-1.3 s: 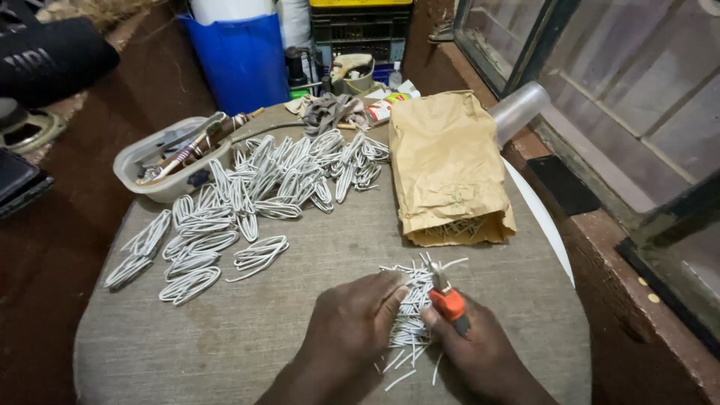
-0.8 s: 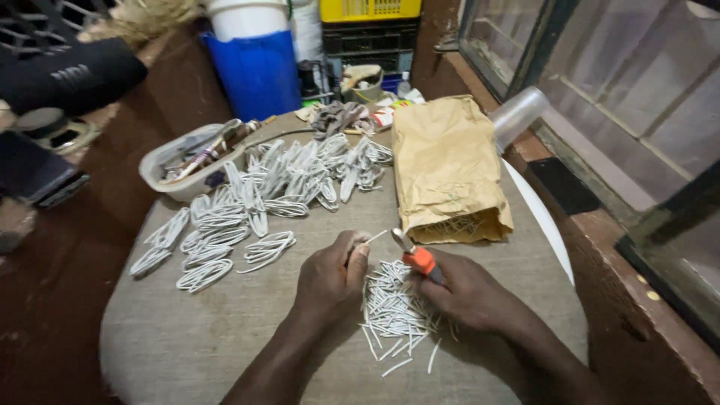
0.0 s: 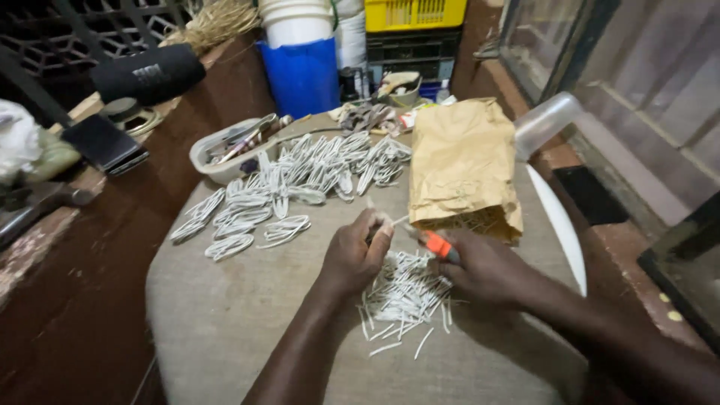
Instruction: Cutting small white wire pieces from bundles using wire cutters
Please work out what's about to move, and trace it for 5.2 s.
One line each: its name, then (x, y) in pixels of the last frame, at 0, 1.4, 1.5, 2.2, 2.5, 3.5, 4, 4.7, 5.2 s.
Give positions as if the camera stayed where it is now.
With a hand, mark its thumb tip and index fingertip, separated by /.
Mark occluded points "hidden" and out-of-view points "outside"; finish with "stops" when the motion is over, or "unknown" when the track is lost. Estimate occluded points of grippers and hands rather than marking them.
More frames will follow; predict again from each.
orange-handled wire cutters: (436, 244) (442, 265) (443, 264) (448, 274) (442, 280) (439, 268) (440, 268) (437, 273) (445, 273)
white wire strand: (397, 222) (433, 245) (434, 244) (436, 251) (429, 247) (405, 235) (422, 240) (425, 241) (432, 240)
left hand: (387, 229)/(388, 229) (411, 262)/(425, 260) (410, 265)/(428, 253) (411, 271)/(414, 283) (410, 271)/(422, 274) (393, 250)/(398, 265) (412, 260)/(407, 272) (408, 259)/(408, 274) (414, 261)/(418, 273)
right hand: (438, 266)/(432, 244) (428, 277)/(428, 266) (427, 275)/(426, 273) (431, 282)/(443, 290) (427, 299)/(437, 312) (443, 287)/(440, 283) (443, 291)/(452, 289) (429, 295)/(441, 301) (430, 292)/(443, 301)

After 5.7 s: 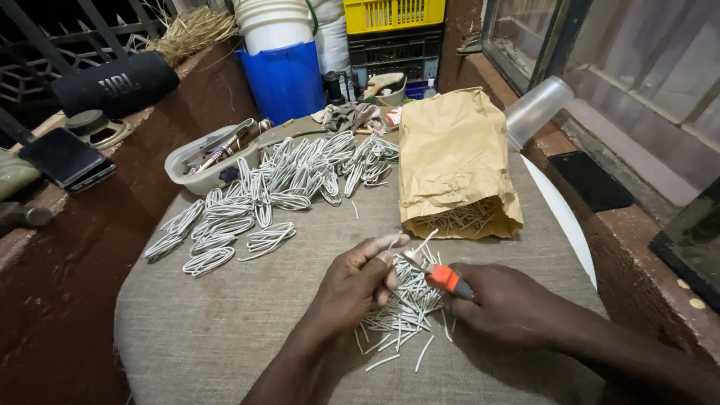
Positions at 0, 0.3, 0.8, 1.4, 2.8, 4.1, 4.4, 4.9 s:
orange-handled wire cutters: (442, 277) (445, 282) (448, 276) (443, 278) (447, 278) (454, 316) (465, 331) (463, 323)
white wire strand: (394, 244) (392, 246) (409, 247) (408, 263) (410, 264) hidden hidden hidden
short white wire piece: (354, 209) (354, 209) (354, 209) (354, 209) (354, 209) (354, 209) (354, 209) (363, 225)
left hand: (390, 258)/(406, 240) (386, 265)/(402, 239) (402, 263)/(411, 250) (413, 271)/(401, 227) (416, 273)/(392, 302) (413, 289)/(423, 279) (371, 252)/(377, 255) (362, 219)/(366, 221)
right hand: (438, 302)/(456, 305) (453, 305)/(449, 308) (451, 298)/(459, 287) (433, 298)/(453, 292) (449, 294)/(452, 285) (456, 343)/(451, 370) (480, 371)/(441, 372) (483, 363)/(447, 365)

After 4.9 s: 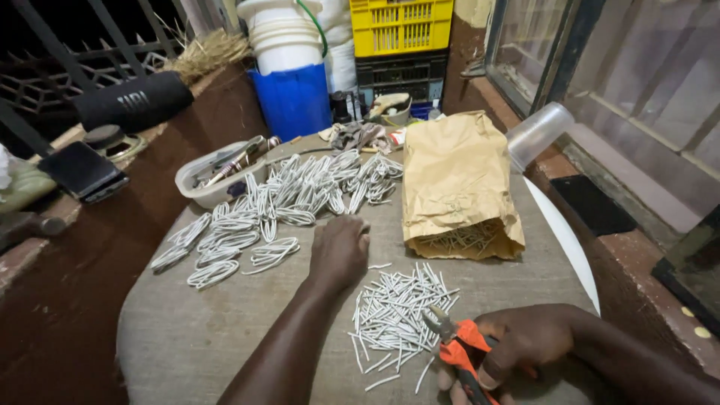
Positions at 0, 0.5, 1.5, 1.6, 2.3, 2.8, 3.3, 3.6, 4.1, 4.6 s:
orange-handled wire cutters: (464, 344) (461, 336) (476, 331) (448, 360) (264, 373) stops
pile of short white wire pieces: (401, 312) (401, 312) (401, 312) (401, 312) (401, 312) (394, 312) (378, 311) (388, 306) (418, 283) (441, 271)
short white wire piece: (368, 243) (377, 260) hidden hidden hidden hidden hidden hidden hidden hidden
left hand: (366, 237)/(370, 238) (374, 259)/(393, 248) (353, 265)/(366, 279) (352, 260)/(368, 279) (345, 283)/(356, 248) (357, 342)/(352, 306) (363, 343)/(359, 312) (370, 311)/(372, 304) (366, 239)/(373, 227) (411, 223)/(410, 224)
right hand: (485, 387)/(448, 387) (476, 378)/(446, 387) (479, 365)/(478, 362) (458, 396)/(453, 389) (333, 395)/(334, 318) (401, 381)/(434, 266) (365, 359)/(376, 271) (373, 321)/(375, 283) (403, 275)/(401, 260) (432, 255)/(430, 243)

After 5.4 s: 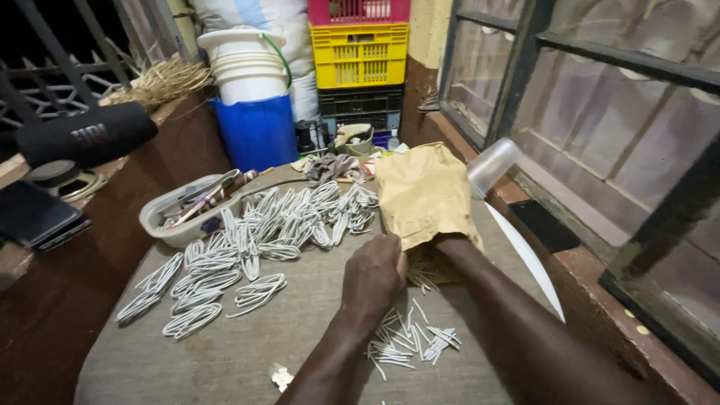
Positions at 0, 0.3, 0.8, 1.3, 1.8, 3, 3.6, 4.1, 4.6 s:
pile of short white wire pieces: (412, 339) (412, 339) (412, 339) (412, 339) (412, 339) (394, 322) (446, 279) (421, 271) (437, 273)
brown paper bag: (425, 200) (429, 209) (429, 217) stops
left hand: (404, 256)/(395, 256) (397, 276)/(385, 263) (355, 378)/(354, 332) (369, 329)/(369, 312) (350, 325)/(356, 333) (376, 307)/(387, 306) (370, 309)/(370, 285) (376, 314)/(378, 301) (398, 358)/(383, 362)
right hand: (397, 201)/(397, 203) (443, 260)/(440, 261) (452, 392)/(457, 314) (459, 297)/(447, 280) outside/(418, 307) (393, 329)/(396, 329) (439, 277)/(439, 276) (431, 242)/(442, 232) (405, 360)/(434, 333)

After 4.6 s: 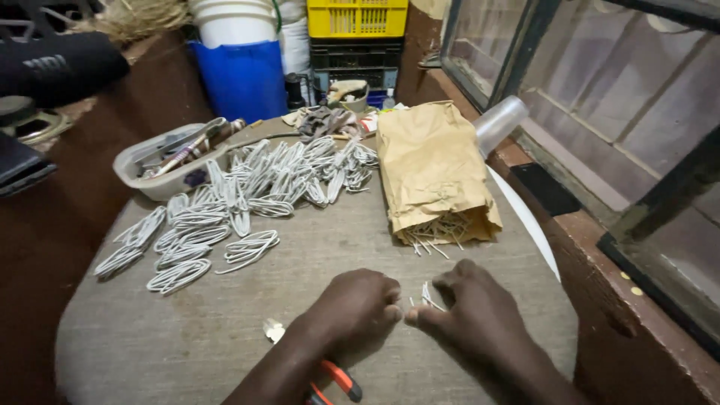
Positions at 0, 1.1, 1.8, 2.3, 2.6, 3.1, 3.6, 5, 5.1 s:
left hand: (396, 313)/(380, 317) (390, 274)/(371, 288) (405, 243)/(389, 246) (418, 246)/(422, 248) (412, 246)/(415, 242) (421, 246)/(418, 247) (421, 240)/(417, 241) (409, 239)/(397, 234) (411, 240)/(400, 226)
right hand: (403, 316)/(432, 290) (434, 267)/(442, 264) (464, 252)/(463, 248) (455, 263)/(452, 269) (450, 232)/(450, 230) (457, 246)/(461, 252) (444, 241)/(434, 234) (426, 262)/(440, 247) (430, 258)/(443, 262)

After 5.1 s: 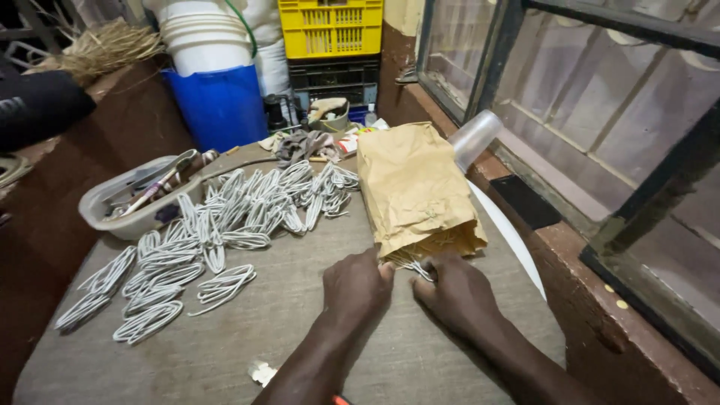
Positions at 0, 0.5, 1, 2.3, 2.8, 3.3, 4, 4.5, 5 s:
orange-handled wire cutters: (267, 375) (267, 375) (267, 375) (267, 375) (267, 375) (267, 375) (267, 375) (277, 403) (412, 334)
left hand: (391, 264)/(380, 249) (387, 261)/(379, 257) (388, 255)/(377, 267) (381, 257)/(382, 267) (383, 261)/(380, 259) (383, 260)/(382, 266) (360, 269)/(356, 274) (246, 255)/(250, 281) (212, 266)/(228, 260)
right hand: (413, 280)/(427, 283) (421, 239)/(423, 241) (423, 270)/(428, 276) (403, 251)/(407, 257) (427, 242)/(436, 244) (427, 251)/(429, 256) (417, 280)/(421, 276) outside/(315, 378) (400, 340)/(407, 332)

